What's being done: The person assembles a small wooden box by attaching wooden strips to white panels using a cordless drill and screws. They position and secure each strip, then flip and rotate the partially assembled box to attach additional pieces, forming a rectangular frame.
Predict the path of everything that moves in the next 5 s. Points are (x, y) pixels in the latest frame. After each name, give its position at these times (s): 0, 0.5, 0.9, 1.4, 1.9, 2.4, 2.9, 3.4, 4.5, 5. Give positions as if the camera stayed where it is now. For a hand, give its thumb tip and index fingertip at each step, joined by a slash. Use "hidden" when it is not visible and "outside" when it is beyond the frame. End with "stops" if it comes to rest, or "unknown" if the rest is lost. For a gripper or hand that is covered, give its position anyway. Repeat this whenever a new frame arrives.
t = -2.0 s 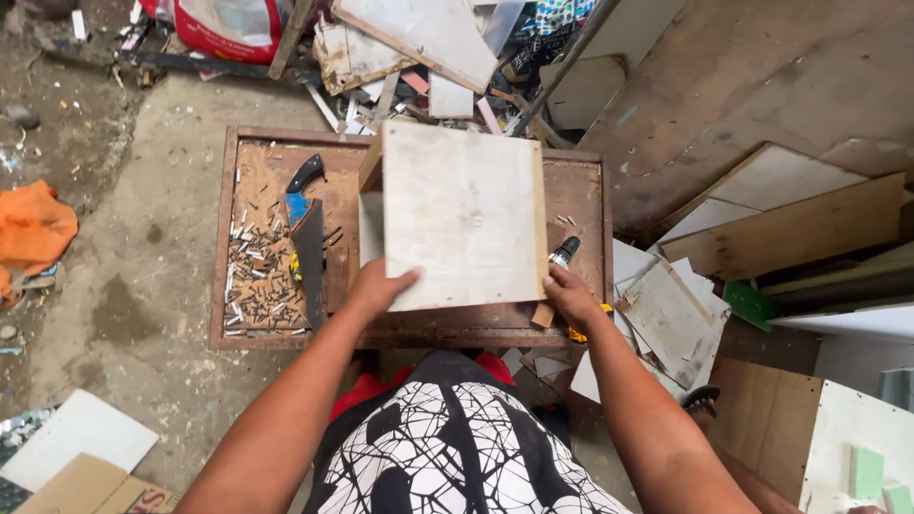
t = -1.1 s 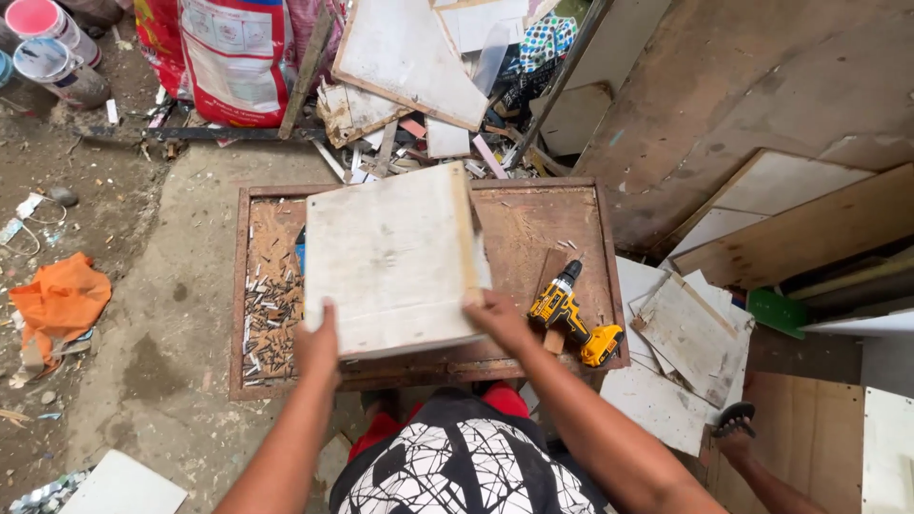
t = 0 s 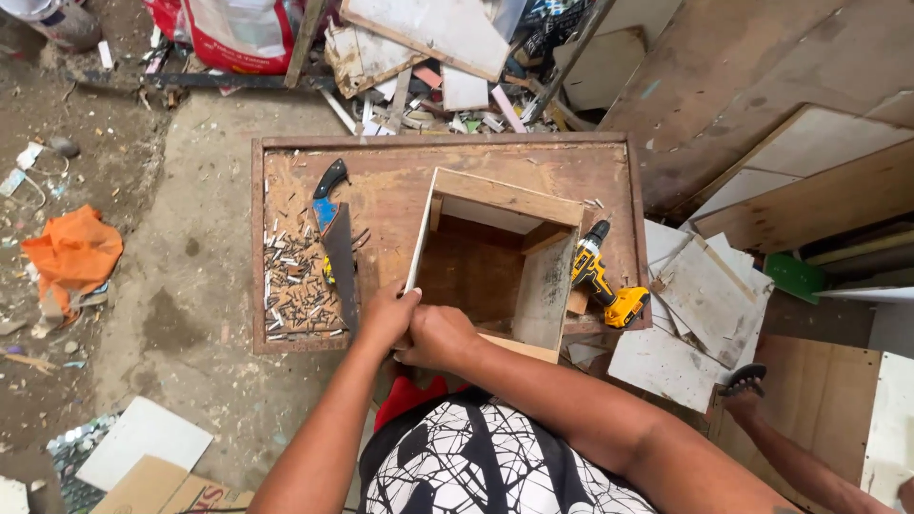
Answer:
white-paneled wooden box: (493, 264) (496, 270) (493, 276) (505, 262) (504, 260) (525, 228) (533, 235) (547, 249) (450, 261) (463, 265)
left hand: (417, 289)/(409, 288) (412, 297)/(408, 306) (420, 315)/(409, 303) (420, 290)/(420, 263) (426, 285)/(422, 250) (460, 262)/(430, 238) (465, 272)/(441, 241) (483, 302)/(459, 263) (389, 319)/(373, 309) (394, 308)/(378, 296)
right hand: (397, 355)/(414, 339) (576, 263)/(603, 254) (543, 309)/(551, 293) (549, 322)/(551, 298) (546, 319)/(551, 298) (565, 285)/(572, 277) (572, 295)/(583, 293) (572, 321)/(589, 324) (519, 314)/(529, 294) (525, 313)/(533, 295)

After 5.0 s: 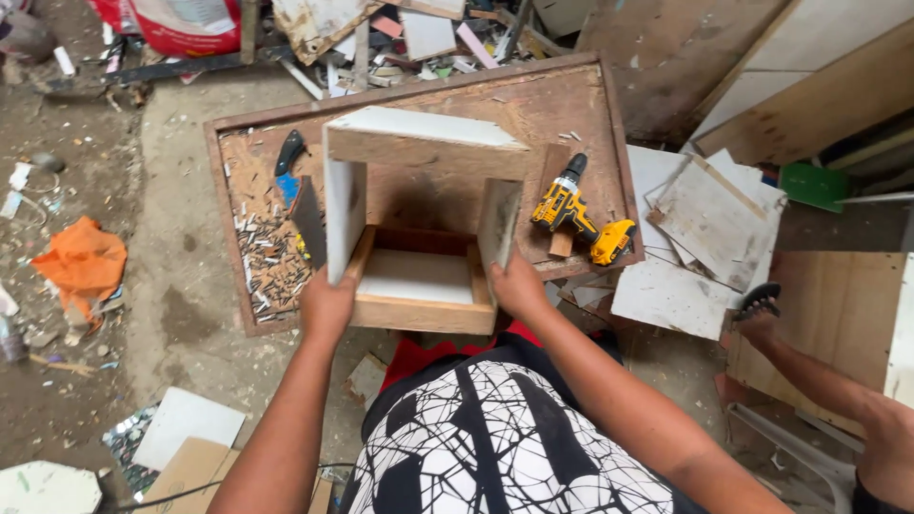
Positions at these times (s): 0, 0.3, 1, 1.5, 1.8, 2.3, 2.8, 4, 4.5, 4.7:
white-paneled wooden box: (421, 224) (436, 224) (443, 203) (435, 176) (431, 172) (419, 168) (412, 142) (409, 172) (410, 182) (407, 182)
short light wooden strip: (564, 231) (564, 231) (564, 231) (564, 231) (564, 231) (564, 231) (564, 231) (576, 203) (608, 175) (484, 182)
yellow and black cordless drill: (577, 213) (577, 213) (577, 213) (577, 213) (577, 213) (577, 213) (577, 190) (586, 130) stops
left hand: (353, 277)/(340, 268) (353, 276)/(350, 264) (355, 252)/(350, 234) (345, 207)/(341, 205) (332, 166)/(332, 159) (328, 154)/(318, 144) (470, 249)/(451, 226) (467, 294)/(452, 267) (374, 277)/(346, 241) (387, 213)/(361, 177)
right hand: (492, 264)/(502, 245) (498, 264)/(507, 247) (505, 245)/(514, 228) (487, 238)/(499, 237) (464, 237)/(477, 240) (505, 222)/(508, 231) (580, 233)/(591, 203) (546, 229)/(589, 206) (599, 204)/(608, 181) (515, 214)/(495, 168)

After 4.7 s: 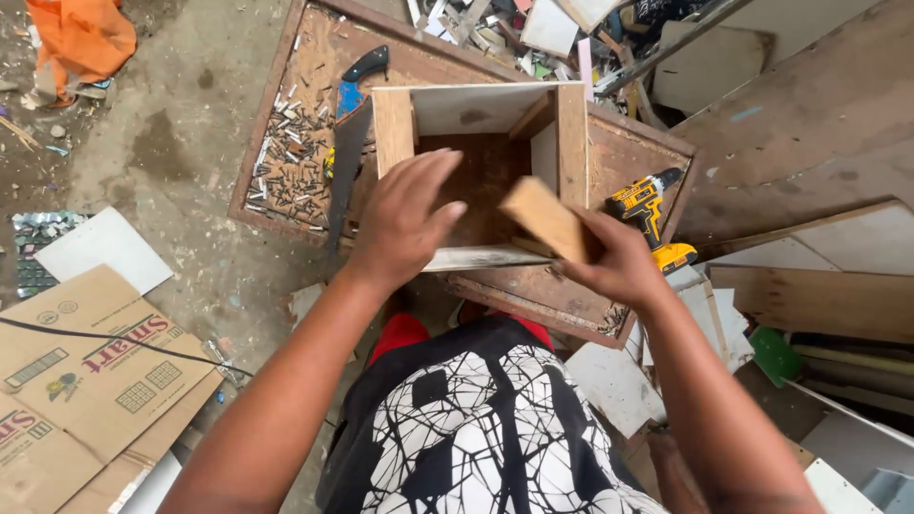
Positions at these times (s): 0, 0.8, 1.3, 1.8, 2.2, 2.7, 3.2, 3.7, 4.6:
short light wooden strip: (550, 221) (478, 252) stops
left hand: (458, 208)/(455, 160) (449, 246)/(447, 237) (448, 244)/(446, 239) (453, 244)/(449, 238) stops
right hand: (563, 269)/(570, 217) (495, 236)/(483, 227) stops

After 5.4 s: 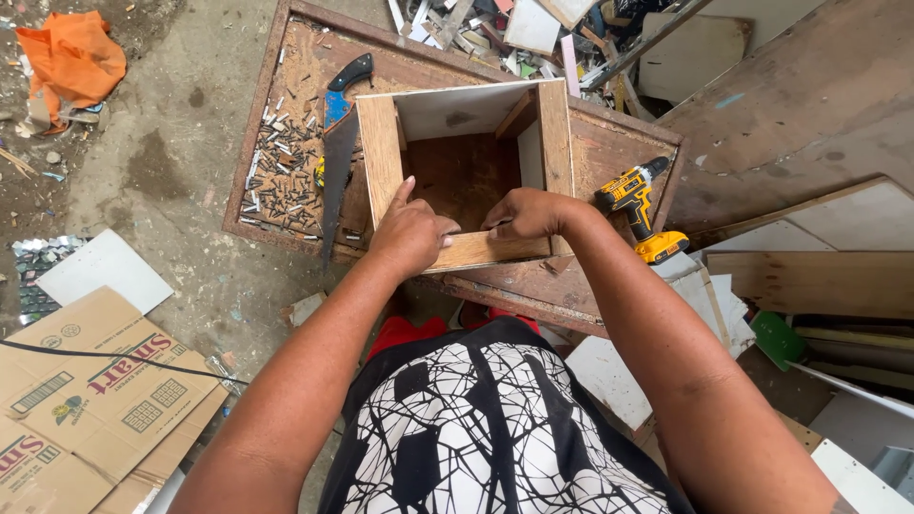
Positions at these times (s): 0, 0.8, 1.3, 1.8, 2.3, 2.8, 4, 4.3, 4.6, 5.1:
white-paneled wooden box: (466, 174) (466, 174) (466, 174) (472, 186) (560, 148) (507, 201) stops
short light wooden strip: (483, 248) (482, 247) (595, 173) (665, 318) (781, 192) (624, 250) (517, 207) (497, 202) (487, 197) (479, 194)
left hand: (453, 241)/(455, 229) (453, 240)/(457, 230) (440, 130)/(440, 124) (463, 91)/(464, 113) (532, 202)/(527, 200) (459, 123)/(427, 134) (492, 235)/(477, 177) (486, 228)/(474, 172) (479, 219)/(473, 171) (468, 214)/(470, 170)
right hand: (490, 234)/(482, 228) (486, 241)/(477, 225) (595, 196)/(596, 172) (638, 313)/(651, 293) (749, 189)/(743, 173) (601, 232)/(601, 226) (518, 194)/(510, 180) (495, 193)/(488, 177) (483, 186)/(475, 168) (476, 185)/(472, 164)

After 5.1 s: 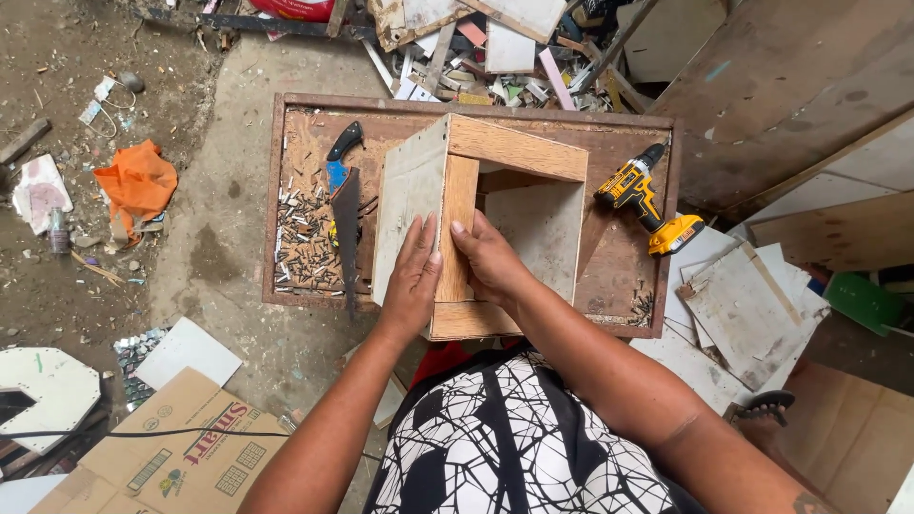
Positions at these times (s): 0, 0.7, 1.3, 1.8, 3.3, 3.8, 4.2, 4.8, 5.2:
white-paneled wooden box: (483, 226) (485, 230) (490, 234) (496, 230) (493, 229) (486, 228) (482, 228) (457, 220) (449, 213)
short light wooden strip: (457, 228) (511, 236) (567, 241) (582, 243) (591, 237) (578, 234) (569, 242) (525, 232) (520, 226)
left hand: (438, 252)/(435, 212) (448, 257)/(437, 215) (518, 266)/(508, 218) (524, 267)/(517, 219) (518, 266)/(512, 217) (466, 263)/(456, 213) (444, 263)/(440, 216) (556, 222)/(519, 210) (544, 235)/(510, 213)
right hand: (450, 222)/(447, 202) (488, 231)/(503, 222) (547, 242)/(566, 236) (571, 244)/(595, 233) (572, 270)/(621, 222) (555, 262)/(608, 225) (547, 270)/(602, 231) (486, 256)/(547, 217) (505, 285)/(519, 247)

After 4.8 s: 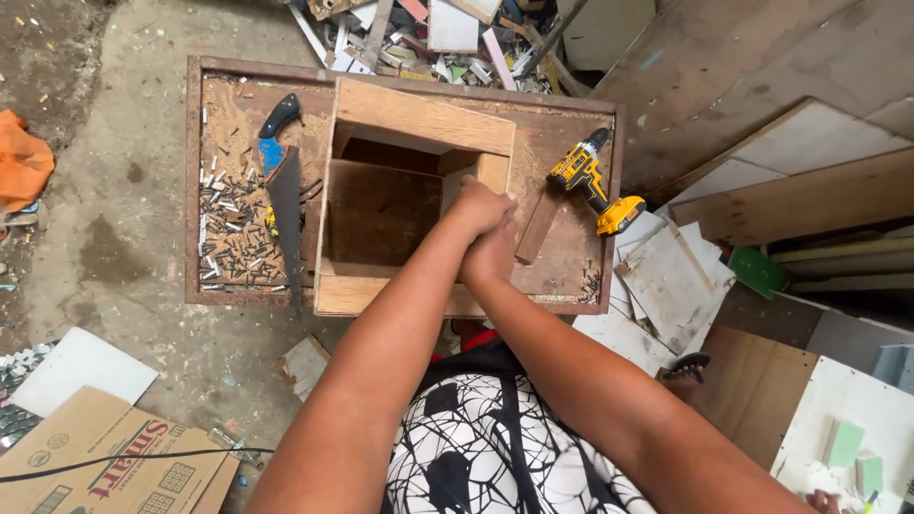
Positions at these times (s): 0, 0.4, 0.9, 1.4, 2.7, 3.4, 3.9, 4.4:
white-paneled wooden box: (414, 200) (407, 193) (414, 162) (414, 157) (424, 192) stops
short light wooden strip: (487, 211) (482, 205) (475, 215) (461, 225) (448, 257) stops
left hand: (515, 201)/(476, 190) (508, 214)/(472, 192) (485, 239)/(477, 210) (476, 265)/(451, 216) (474, 265)/(478, 223) (451, 254)/(447, 214) (454, 279)/(441, 217) (442, 267)/(438, 253)
right hand: (450, 237)/(512, 196) (469, 267)/(480, 228) (531, 232)/(505, 175) (516, 214)/(487, 189) (475, 257)/(474, 243) (480, 264)/(469, 241) (477, 270)/(463, 241) (475, 269)/(463, 241)

